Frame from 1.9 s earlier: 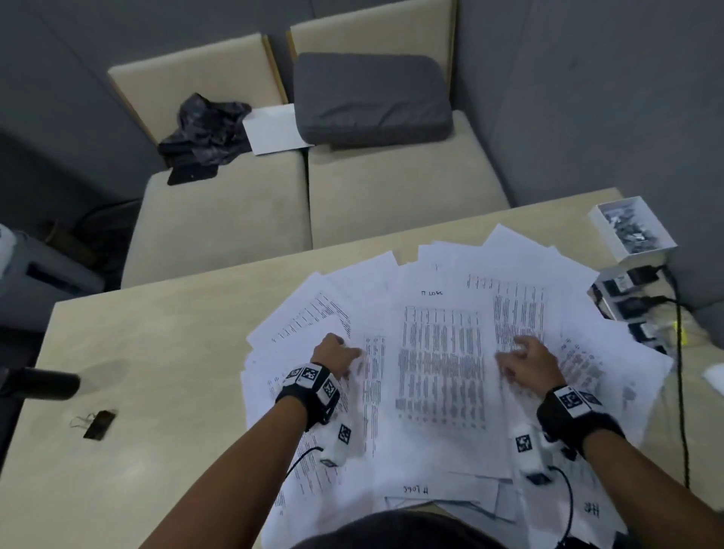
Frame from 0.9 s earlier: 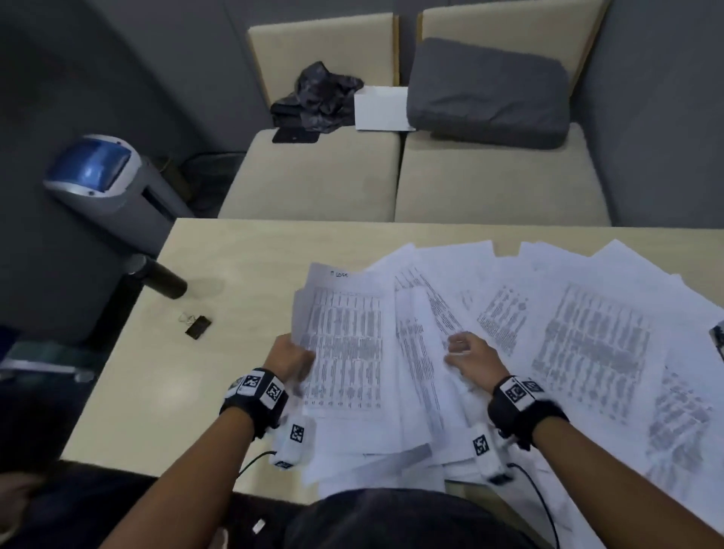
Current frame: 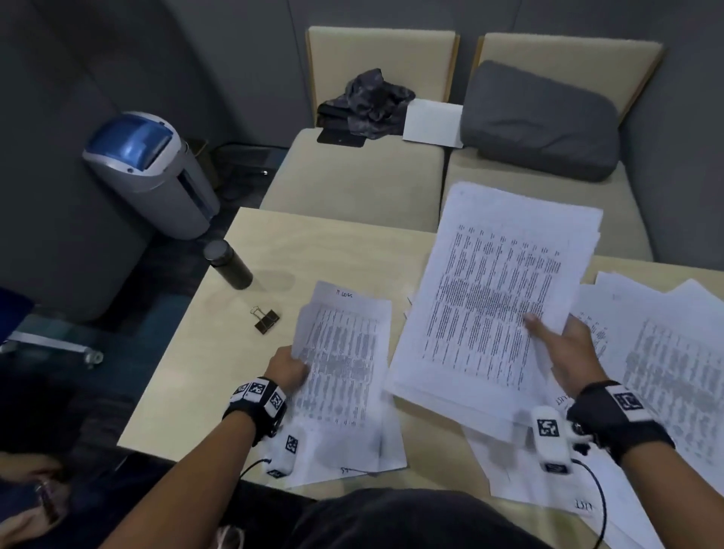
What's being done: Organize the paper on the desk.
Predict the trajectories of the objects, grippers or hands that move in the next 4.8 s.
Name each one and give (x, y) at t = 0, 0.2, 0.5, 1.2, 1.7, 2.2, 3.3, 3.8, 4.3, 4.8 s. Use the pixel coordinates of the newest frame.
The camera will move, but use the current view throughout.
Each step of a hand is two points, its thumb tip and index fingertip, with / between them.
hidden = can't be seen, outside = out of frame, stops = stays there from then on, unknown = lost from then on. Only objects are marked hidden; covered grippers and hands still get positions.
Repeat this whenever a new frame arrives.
stack of printed paper sheets: (342, 379) (352, 360) (414, 327) (401, 298) (376, 312) (361, 371) (397, 361) (385, 352) (453, 328) (476, 360)
left hand: (304, 370)/(304, 368) (340, 354)/(342, 345) (351, 294)/(377, 303) (369, 301)/(364, 281) (336, 294)/(330, 310) (325, 354)/(319, 363) (346, 323)/(355, 351) (358, 347)/(352, 340) (423, 312)/(418, 313) (445, 341)/(440, 341)
right hand: (522, 312)/(524, 310) (471, 334)/(470, 331) (449, 317)/(460, 308) (429, 303)/(433, 287) (472, 313)/(472, 304) (522, 341)/(539, 320) (440, 339)/(442, 325) (474, 359)/(473, 345) (710, 412)/outside (712, 378)/(709, 377)

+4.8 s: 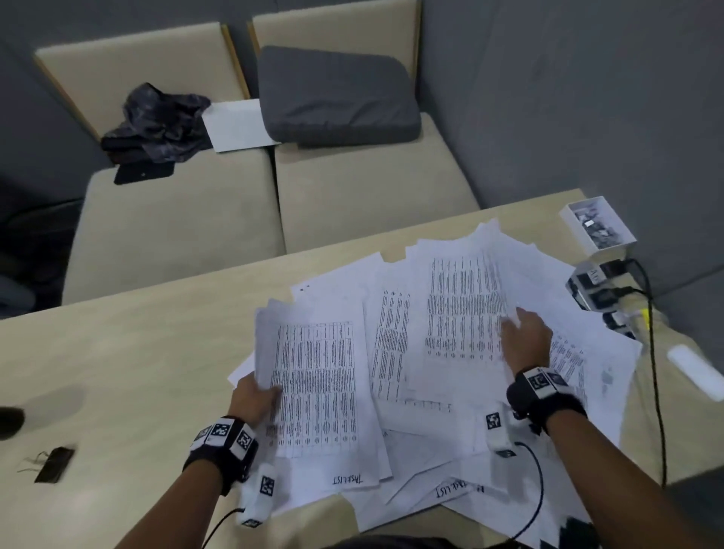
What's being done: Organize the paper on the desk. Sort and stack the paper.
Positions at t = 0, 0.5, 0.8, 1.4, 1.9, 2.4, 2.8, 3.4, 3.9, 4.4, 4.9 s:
stack of printed paper sheets: (317, 391) (309, 394) (290, 401) (231, 420) (219, 369) (124, 385) (107, 394) (106, 393) (82, 379) (157, 444) (146, 447)
left hand: (278, 387)/(272, 390) (271, 389)/(262, 392) (248, 399)/(243, 396) (223, 401)/(221, 391) (84, 371)/(157, 352) (71, 407)/(50, 381) (69, 399)/(60, 374) outside outside (71, 500)/(93, 496) (145, 444)/(138, 414)
right hand: (505, 320)/(506, 317) (482, 281)/(473, 292) (438, 304)/(433, 296) (368, 271)/(359, 280) (279, 339)/(298, 306) (169, 365)/(159, 338) (101, 375)/(102, 326) (109, 334)/(112, 323) (184, 354)/(174, 317) (247, 421)/(232, 404) (185, 357)/(165, 356)

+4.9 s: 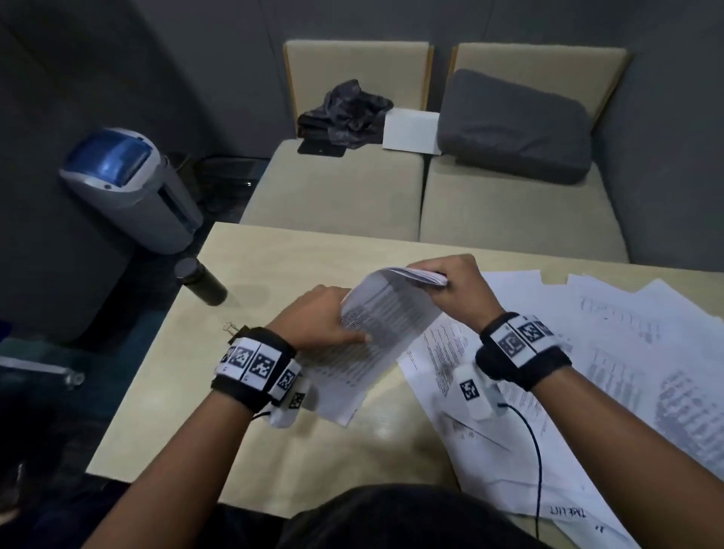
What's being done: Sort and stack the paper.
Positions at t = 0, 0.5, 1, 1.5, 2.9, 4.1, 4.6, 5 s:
stack of printed paper sheets: (368, 337) (390, 343) (391, 362) (367, 366) (425, 379) (384, 309) (388, 309) (361, 317)
left hand: (372, 334)/(361, 313) (361, 331)/(351, 338) (366, 349)/(353, 353) (338, 357)/(332, 364) (360, 316)/(393, 333) (335, 293)/(337, 279) (358, 303)/(359, 281) (312, 321)/(314, 332)
right hand: (418, 282)/(403, 277) (590, 359)/(592, 351) (556, 367)/(568, 368) (558, 358)/(569, 346) (452, 353)/(459, 343) (420, 302)/(427, 298) (411, 305)/(416, 283) (478, 348)/(482, 328)

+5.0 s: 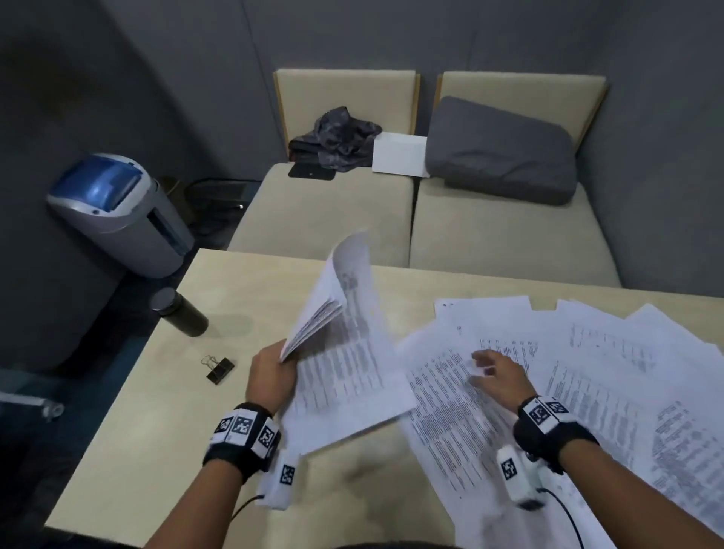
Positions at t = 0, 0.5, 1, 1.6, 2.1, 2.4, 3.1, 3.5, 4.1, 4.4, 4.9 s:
stack of printed paper sheets: (343, 351) (335, 415) (389, 406) (384, 413) (386, 411) (373, 420) (386, 422) (382, 421) (395, 407) (395, 388) (382, 309)
left hand: (292, 356)/(292, 368) (309, 413)/(298, 425) (339, 378)/(355, 400) (359, 397)/(356, 398) (360, 398)/(352, 402) (348, 405)/(341, 408) (355, 409)/(347, 406) (349, 408)/(344, 406) (355, 362)/(351, 381) (366, 381)/(359, 383) (347, 328)/(340, 297)
right hand: (466, 381)/(471, 359) (468, 390)/(469, 389) (436, 398)/(439, 391) (606, 433)/(632, 429) (554, 393)/(561, 394) (512, 361)/(517, 346) (462, 386)/(473, 364) (502, 380)/(515, 376) (424, 427)/(449, 401) (429, 407)/(452, 390) (415, 322)/(418, 301)

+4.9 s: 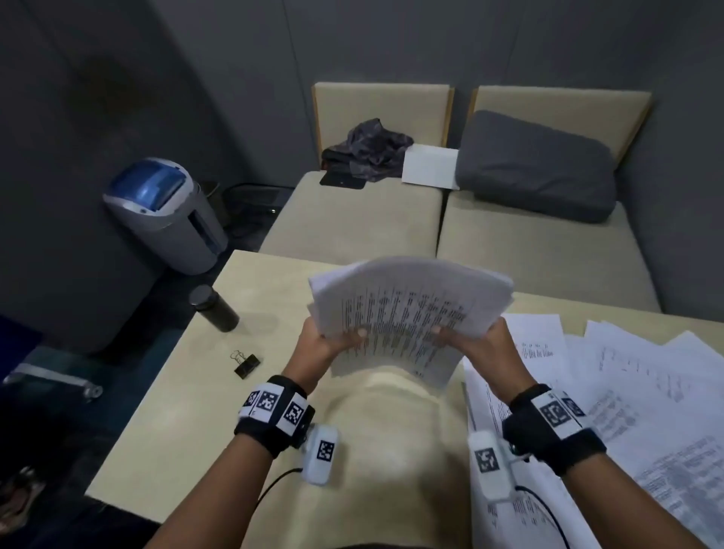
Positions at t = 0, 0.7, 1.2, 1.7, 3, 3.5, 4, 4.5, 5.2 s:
stack of printed paper sheets: (405, 317) (409, 337) (391, 294) (385, 366) (313, 348) (318, 349) stops
second stack of printed paper sheets: hidden hidden hidden hidden (658, 470) (672, 501) (685, 502) (675, 512) (565, 437)
left hand: (370, 333)/(365, 303) (352, 309)/(349, 285) (311, 301)/(301, 284) (331, 366)/(329, 363) (355, 324)/(346, 314) (488, 415)/(472, 423) (519, 424)/(506, 418) (589, 460)/(565, 436) (505, 398)/(491, 392)
right hand: (436, 332)/(440, 311) (430, 287)/(439, 286) (456, 301)/(466, 282) (452, 363)/(460, 358) (591, 463)/(597, 459) outside (706, 530)/outside (700, 537)/(669, 487) outside

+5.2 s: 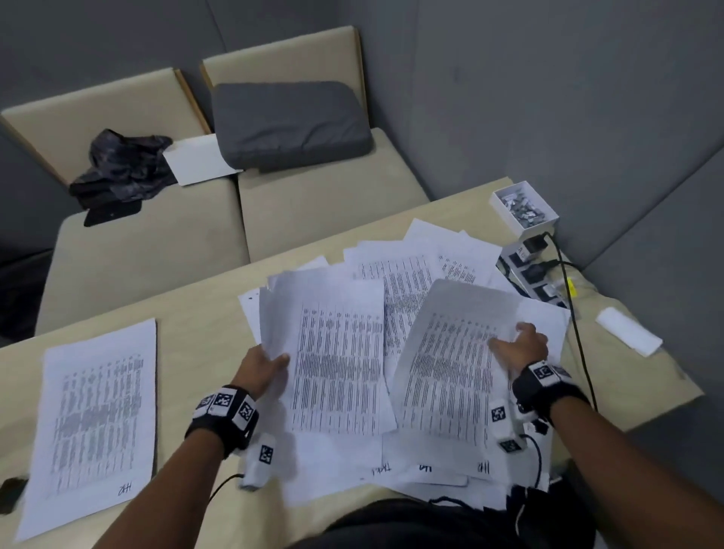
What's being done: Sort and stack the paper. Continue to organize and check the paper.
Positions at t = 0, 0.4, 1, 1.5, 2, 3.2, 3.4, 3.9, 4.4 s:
second stack of printed paper sheets: (330, 362) (343, 389) (335, 389) (318, 386) (367, 394) (348, 357) (353, 374) (344, 277) (349, 291)
left hand: (289, 355)/(282, 356) (300, 375)/(296, 381) (288, 373)/(284, 375) (304, 369)/(301, 377) (348, 375)/(343, 371) (292, 369)/(292, 378) (292, 346)/(298, 354) (320, 302)/(310, 280) (304, 308)/(298, 288)
right hand: (488, 340)/(516, 328) (464, 339)/(471, 335) (490, 219)/(488, 213) (452, 243)/(454, 239) (387, 323)/(405, 300) (393, 324)/(393, 309) (406, 354)/(411, 342) (380, 285)/(388, 268) (373, 296)/(382, 271)

